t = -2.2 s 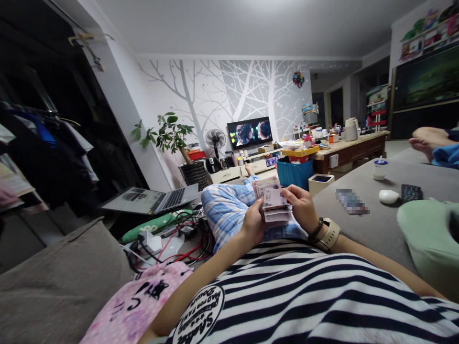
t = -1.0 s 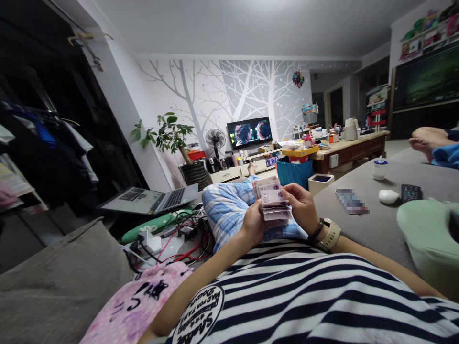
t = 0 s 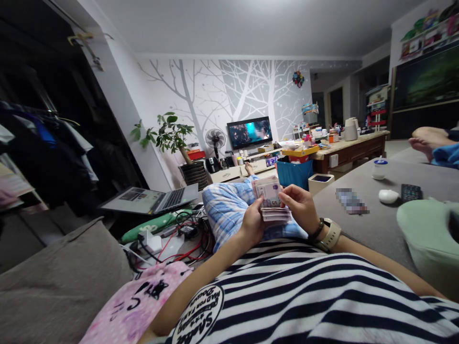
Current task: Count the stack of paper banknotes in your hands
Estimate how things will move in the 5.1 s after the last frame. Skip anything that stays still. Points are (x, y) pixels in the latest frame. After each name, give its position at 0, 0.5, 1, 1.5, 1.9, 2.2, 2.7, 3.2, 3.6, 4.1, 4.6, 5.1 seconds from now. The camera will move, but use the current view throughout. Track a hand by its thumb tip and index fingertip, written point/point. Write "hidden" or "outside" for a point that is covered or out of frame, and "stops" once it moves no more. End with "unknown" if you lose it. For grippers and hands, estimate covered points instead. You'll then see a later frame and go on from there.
left hand: (264, 197)/(275, 195) (268, 199)/(277, 198) (264, 197)/(276, 194) (264, 199)/(274, 196) (264, 199)/(268, 202) (265, 196)/(269, 201) (264, 197)/(275, 200) (263, 197)/(264, 205) (266, 200)/(272, 202) (269, 195)/(279, 193) (261, 194)/(268, 194) (261, 193)/(264, 197)
right hand: (278, 193)/(283, 202) (277, 191)/(286, 193) (279, 190)/(288, 201) (279, 192)/(281, 196) (279, 194)/(280, 195) (279, 198)/(281, 200) (279, 202)/(282, 205) (278, 201)/(281, 205) (280, 200)/(282, 203) (276, 198)/(281, 204) stops

